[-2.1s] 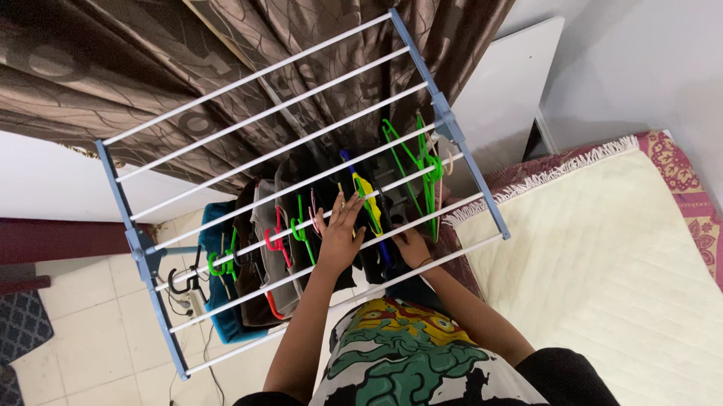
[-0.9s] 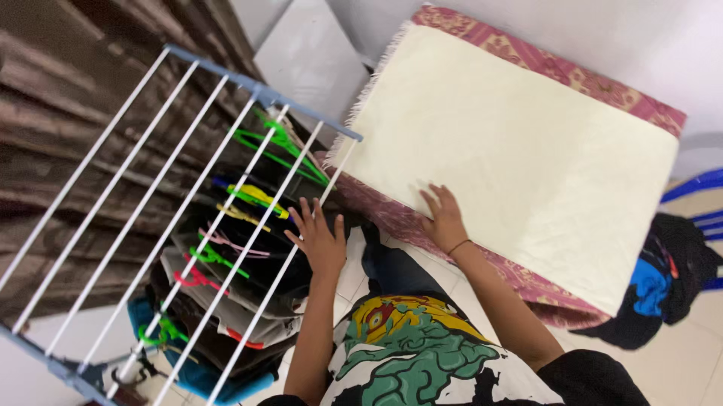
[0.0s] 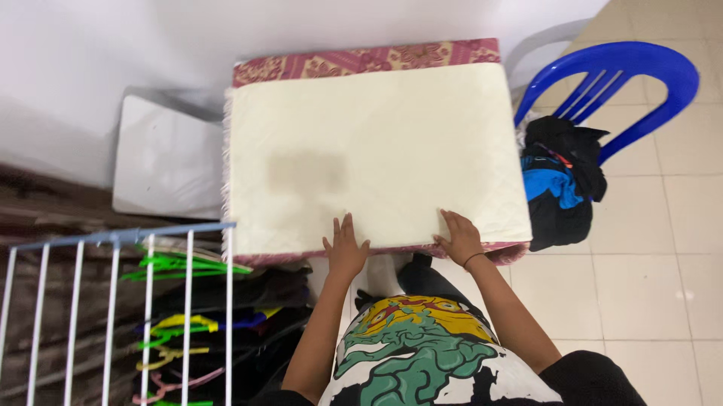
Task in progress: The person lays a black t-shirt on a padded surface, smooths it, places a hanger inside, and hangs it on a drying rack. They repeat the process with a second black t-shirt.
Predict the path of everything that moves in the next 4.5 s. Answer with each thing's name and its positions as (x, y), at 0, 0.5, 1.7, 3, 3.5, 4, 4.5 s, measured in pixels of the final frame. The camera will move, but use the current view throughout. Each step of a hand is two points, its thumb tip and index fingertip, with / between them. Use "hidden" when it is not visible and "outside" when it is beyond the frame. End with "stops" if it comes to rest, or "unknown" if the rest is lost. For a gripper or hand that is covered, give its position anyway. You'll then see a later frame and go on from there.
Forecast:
black Pink Floyd t-shirt: (568, 143) (568, 143) (568, 143) (560, 140) (577, 160) (618, 154) (580, 181)
left hand: (368, 243)/(348, 213) (409, 216)/(400, 187) (475, 146)/(465, 93) (470, 150)/(461, 100) (445, 162)/(444, 126) (429, 201)/(424, 177) (463, 207)/(462, 189)
right hand: (435, 236)/(444, 210) (461, 227)/(467, 207) (515, 163)/(545, 156) (508, 156)/(510, 144) (544, 180)/(557, 181) (637, 166)/(635, 155) (491, 205)/(491, 176)

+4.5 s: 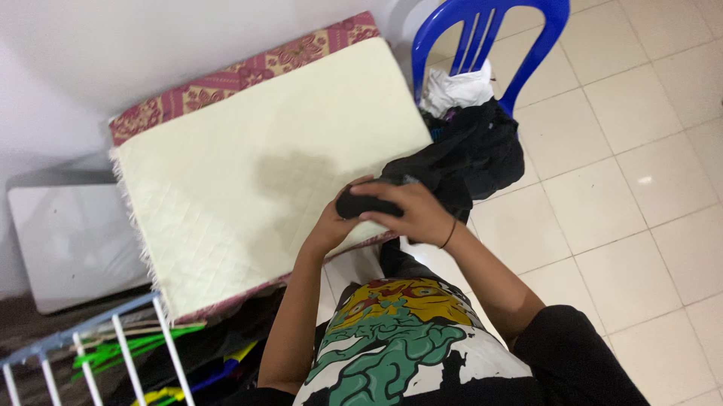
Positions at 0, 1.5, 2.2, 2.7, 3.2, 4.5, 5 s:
black Pink Floyd t-shirt: (446, 169) (307, 247) (367, 193) (363, 207) (363, 223) (306, 209) (272, 166)
left hand: (364, 213)/(362, 193) (210, 296)/(199, 279) (314, 254)/(308, 259) (342, 294)/(334, 294) (329, 333)/(319, 319) (206, 213)/(196, 207) (149, 142)/(146, 126)
right hand: (364, 221)/(354, 191) (368, 210)/(362, 202) (381, 201)/(382, 199) (354, 267)/(354, 260) (349, 310)/(353, 306) (369, 155)/(364, 149) (329, 53)/(315, 41)

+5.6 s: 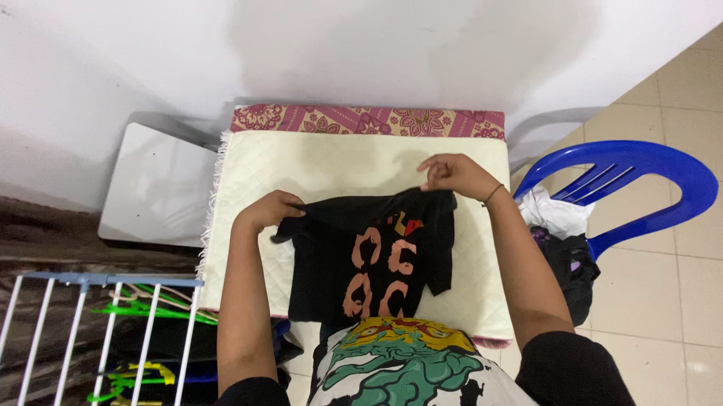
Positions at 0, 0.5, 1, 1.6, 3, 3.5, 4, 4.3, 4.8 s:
black Pink Floyd t-shirt: (371, 250) (364, 227) (366, 228) (364, 231) (360, 226) (365, 234) (365, 231) stops
left hand: (299, 214)/(302, 211) (305, 185)/(278, 172) (289, 214)/(284, 218) (266, 224)/(261, 224) (273, 266)/(273, 270) (283, 260)/(278, 268) (283, 261)/(278, 268) (285, 262)/(279, 262) (286, 266)/(280, 274)
right hand: (427, 188)/(421, 175) (443, 177)/(449, 174) (454, 213)/(449, 213) (456, 245)/(450, 246) (485, 198)/(487, 187) (483, 224)/(487, 219) (493, 246)/(506, 242) (500, 250)/(503, 250) (506, 247)/(530, 247)

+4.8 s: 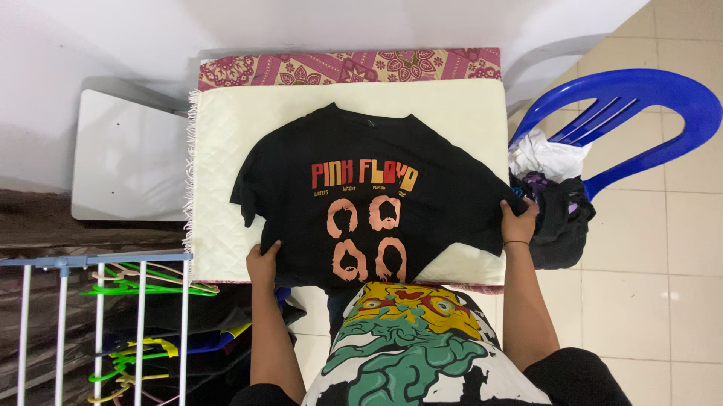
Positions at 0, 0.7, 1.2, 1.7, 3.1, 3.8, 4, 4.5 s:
left hand: (279, 241)/(275, 250) (284, 265)/(275, 272) (289, 253)/(288, 254) (258, 243)/(261, 246) (275, 244)/(278, 251) (254, 254)/(246, 251) (265, 250)/(268, 255) (238, 221)/(218, 205)
right hand: (501, 200)/(525, 197) (505, 216)/(511, 222) (432, 236)/(439, 233) (449, 218)/(449, 221) (462, 236)/(463, 235) (508, 223)/(503, 217) (475, 225)/(473, 224) (495, 195)/(509, 168)

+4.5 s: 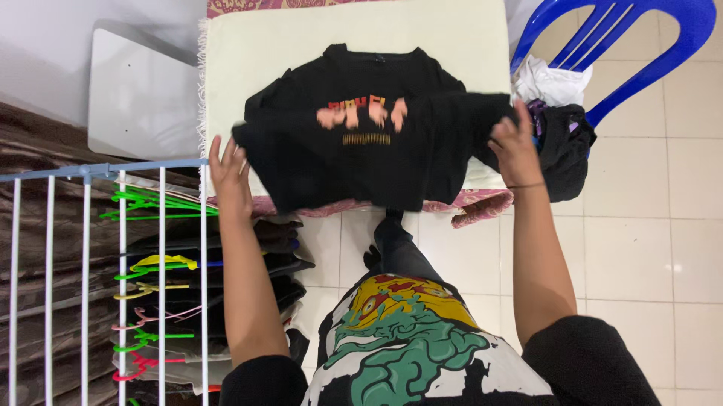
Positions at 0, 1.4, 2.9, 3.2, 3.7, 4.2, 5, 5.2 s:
left hand: (242, 154)/(222, 140) (260, 194)/(260, 193) (275, 205)/(268, 197) (266, 208)/(261, 193) (249, 214)/(249, 209) (243, 206)/(243, 198) (234, 200)/(232, 196) (239, 197)/(237, 192)
right hand: (501, 137)/(516, 111) (470, 187)/(470, 185) (467, 185)/(476, 176) (489, 177)/(485, 181) (499, 186)/(501, 177) (507, 180)/(517, 179) (512, 175)/(514, 171) (527, 170)/(527, 167)

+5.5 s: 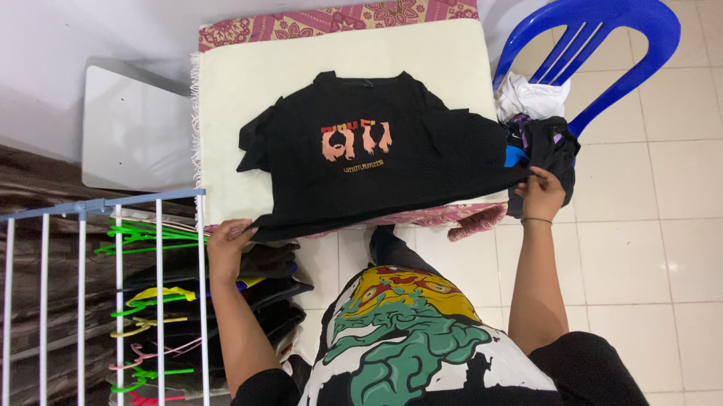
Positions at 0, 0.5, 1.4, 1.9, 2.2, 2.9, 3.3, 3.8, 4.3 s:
black Pink Floyd t-shirt: (366, 152) (372, 154) (365, 163) (354, 163) (353, 162) (346, 103) (349, 118) (343, 127) (346, 119)
left hand: (252, 231)/(247, 222) (259, 240)/(263, 235) (253, 173)/(247, 167) (300, 102)/(281, 91) (289, 97)/(283, 98) outside (255, 16)/(236, 5) (232, 82)/(220, 84) (177, 77)/(167, 76)
right hand: (532, 176)/(532, 168) (524, 207)/(522, 197) (512, 188)/(531, 178) (421, 105)/(434, 99) (412, 106)/(419, 104) outside outside (473, 70)/(492, 68) (513, 41)/(522, 43)

